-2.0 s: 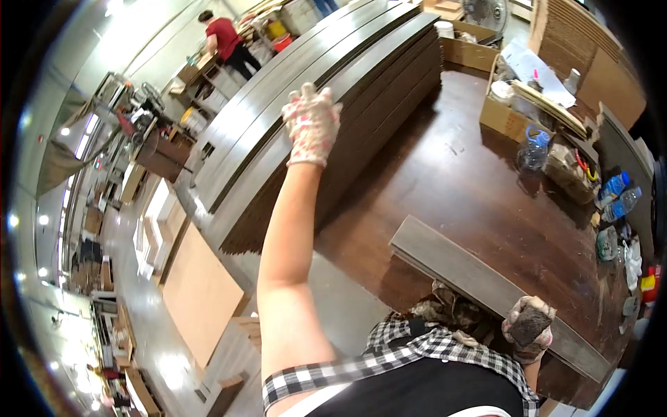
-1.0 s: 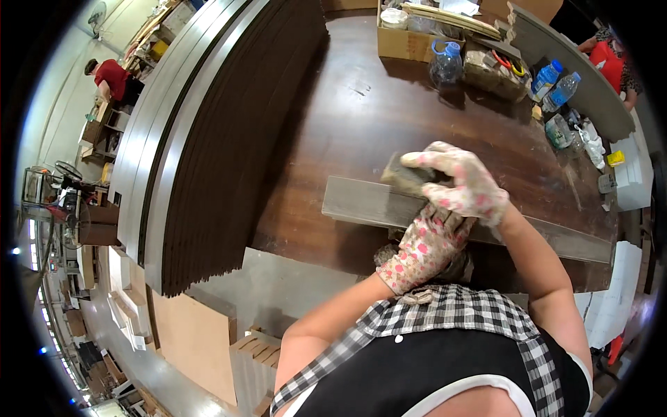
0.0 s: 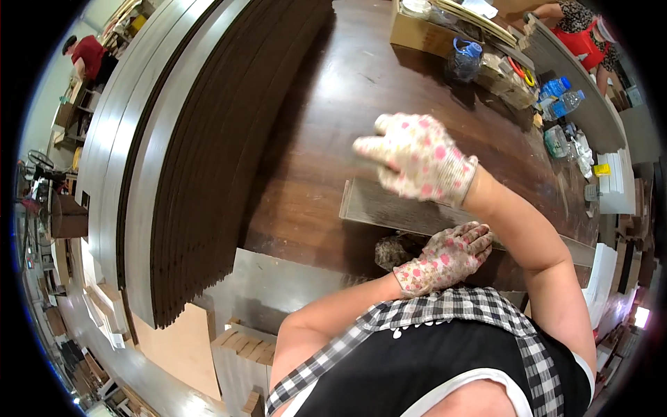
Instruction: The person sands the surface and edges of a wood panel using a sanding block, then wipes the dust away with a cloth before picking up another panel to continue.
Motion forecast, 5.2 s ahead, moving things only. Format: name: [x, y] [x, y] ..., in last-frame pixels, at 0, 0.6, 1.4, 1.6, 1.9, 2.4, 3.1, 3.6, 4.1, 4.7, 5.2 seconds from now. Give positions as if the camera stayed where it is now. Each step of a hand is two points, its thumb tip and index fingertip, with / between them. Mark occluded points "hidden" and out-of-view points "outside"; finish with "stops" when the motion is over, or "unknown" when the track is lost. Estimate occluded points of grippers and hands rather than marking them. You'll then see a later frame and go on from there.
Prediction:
dark sanding block: [373, 163] [412, 184] [539, 217] [491, 206] [553, 217] [565, 238] [599, 236] [599, 243] [592, 271] [588, 267] [591, 264]
long grey wood panel: [466, 222] [466, 222] [499, 233] [495, 232] [527, 239] [537, 250] [543, 242] stops
left hand: [473, 268]/[488, 247] [464, 272]/[479, 260] [457, 255]/[471, 253] [452, 249]/[470, 248] [505, 255]/[517, 245] [527, 266]/[542, 236] [514, 257]/[528, 229] [517, 258]/[534, 234] [512, 258]/[526, 235] [516, 257]/[530, 233] [517, 257]/[537, 234]
right hand: [382, 177]/[361, 161] [427, 203]/[415, 172] [529, 221]/[532, 211] [501, 222]/[505, 207] [555, 226]/[554, 220] [569, 248]/[569, 238] [600, 248]/[601, 240] [597, 248]/[599, 241] [591, 279]/[595, 268] [579, 276]/[592, 269] [580, 271]/[595, 265]

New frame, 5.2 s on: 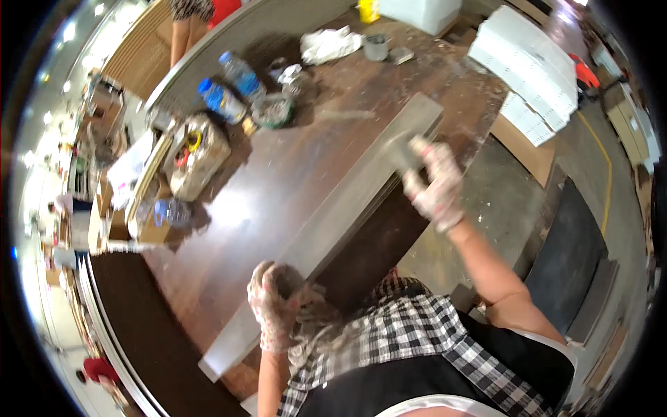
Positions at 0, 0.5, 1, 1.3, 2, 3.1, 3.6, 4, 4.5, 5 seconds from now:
dark sanding block: [404, 154] [338, 227] [242, 344] [220, 369] [254, 320] [425, 119] [364, 170] [253, 230] [272, 202] [272, 195]
long grey wood panel: [328, 227] [294, 268] [270, 298] [268, 297] [257, 309] [320, 253] [202, 319] [103, 367] [127, 374] [144, 401]
left hand: [298, 286]/[280, 265] [202, 344]/[188, 336] [204, 354]/[207, 346] [202, 355]/[209, 343] [205, 377]/[193, 355] [299, 316]/[262, 283] [227, 372]/[196, 351] [147, 399]/[129, 402] [143, 370]/[134, 374] [135, 366]/[128, 368]
right hand: [403, 179]/[406, 150] [341, 249]/[335, 230] [261, 350]/[242, 346] [235, 368]/[221, 371] [277, 330]/[261, 324] [437, 138]/[442, 110] [384, 196]/[383, 160] [283, 244]/[265, 217] [295, 212]/[280, 183] [295, 209]/[274, 182]

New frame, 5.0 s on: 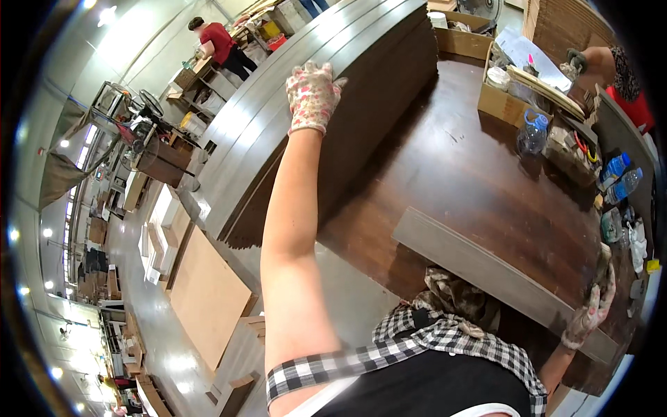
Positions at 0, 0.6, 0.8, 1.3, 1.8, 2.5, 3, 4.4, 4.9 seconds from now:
dark sanding block: [602, 268] [484, 240] [431, 213] [201, 217] [203, 226] [346, 206] [453, 237] [564, 284] [570, 307]
long grey wood panel: [307, 99] [275, 129] [275, 129] [275, 129] [275, 129] [275, 129] [275, 129] [275, 129] hidden
long grey wood panel: [500, 279] [500, 279] [500, 279] [500, 279] [500, 279] [500, 279] [500, 279] [520, 293] [535, 315]
left hand: [347, 83]/[333, 70] [485, 304]/[492, 295] [464, 289]/[470, 275] [385, 264]/[372, 236] [318, 208]/[282, 190] [375, 251]/[368, 221] [461, 298]/[475, 291] [484, 291]/[501, 273] [514, 321]/[548, 284]
right hand: [599, 290]/[608, 268] [498, 257]/[495, 233] [452, 228]/[440, 203] [212, 212]/[201, 208] [216, 224]/[205, 224] [374, 216]/[354, 199] [461, 253]/[460, 231] [557, 297]/[565, 286] [570, 324]/[580, 310]

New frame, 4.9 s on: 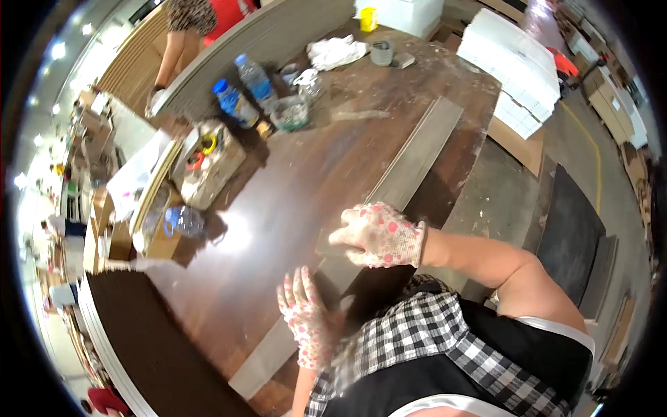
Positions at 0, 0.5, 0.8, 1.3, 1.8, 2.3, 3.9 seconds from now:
dark sanding block: [333, 242] [392, 159] [445, 73] [539, 231] [516, 289] [496, 381] [536, 277]
long grey wood panel: [349, 261] [369, 223] [385, 200] [415, 196] [471, 279] [475, 308] [475, 308]
left hand: [342, 300]/[303, 271] [335, 304]/[304, 277] [331, 300]/[304, 269] [347, 310]/[361, 293] [416, 353]/[440, 347] [471, 384]/[487, 384] [412, 348]/[434, 339]
right hand: [358, 237]/[344, 220] [411, 160]/[400, 149] [453, 80]/[451, 67] [529, 229]/[528, 230] [515, 290]/[515, 287] [488, 385]/[494, 382] [524, 279]/[524, 278]

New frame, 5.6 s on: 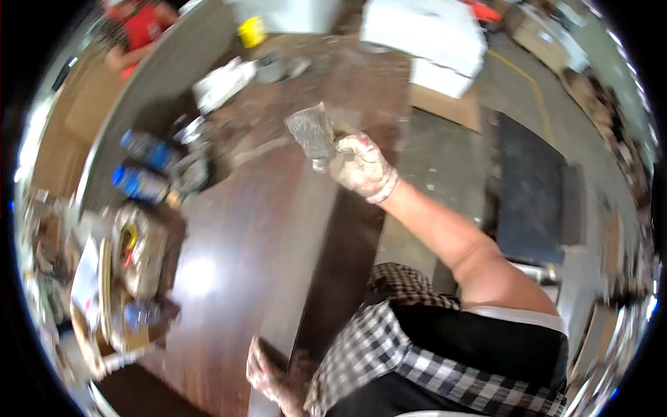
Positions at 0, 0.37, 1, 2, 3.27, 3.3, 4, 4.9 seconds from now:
dark sanding block: [312, 132] [510, 184] [309, 342] [281, 252] [330, 100] [329, 103] [347, 188] [303, 315]
long grey wood panel: [292, 281] [306, 259] [299, 305] [297, 305] [305, 254] [305, 253] [299, 259] [299, 296]
left hand: [292, 352]/[255, 341] [301, 351]/[258, 336] [310, 357]/[268, 351] [303, 341]/[296, 341] [298, 348]/[273, 342] [298, 347]/[273, 342] [299, 350]/[269, 343] [279, 373]/[255, 366]
right hand: [340, 145]/[314, 122] [494, 186]/[491, 185] [330, 334]/[290, 330] [287, 260]/[274, 245] [339, 111]/[331, 89] [337, 112]/[329, 90] [355, 196]/[350, 162] [323, 312]/[305, 300]

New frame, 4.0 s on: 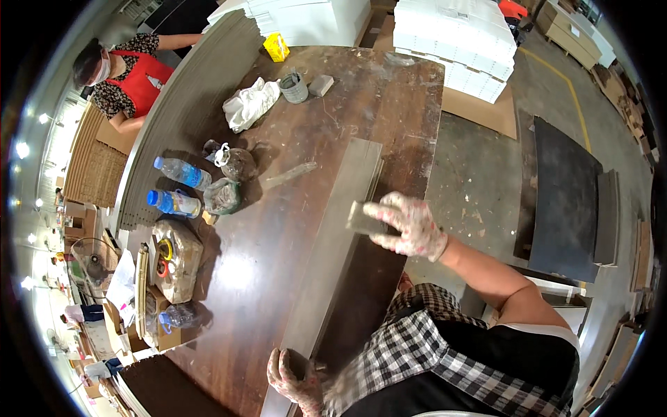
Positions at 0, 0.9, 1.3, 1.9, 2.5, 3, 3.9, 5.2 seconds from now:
dark sanding block: [367, 219] [314, 333] [296, 377] outside [299, 387] [271, 386] [270, 381] [347, 91]
long grey wood panel: [322, 276] [318, 311] [310, 333] [305, 352] [298, 365] [320, 327] [320, 327] [312, 313]
left hand: [310, 361]/[283, 351] [288, 378]/[267, 370] outside outside outside [309, 416]/outside [343, 398]/[330, 389] [300, 403]/[281, 387]
right hand: [375, 226]/[369, 194] [333, 332]/[315, 322] [310, 382]/[288, 374] outside [317, 389]/[295, 389] [278, 390]/[263, 381] [279, 388]/[267, 375] [367, 96]/[362, 86]

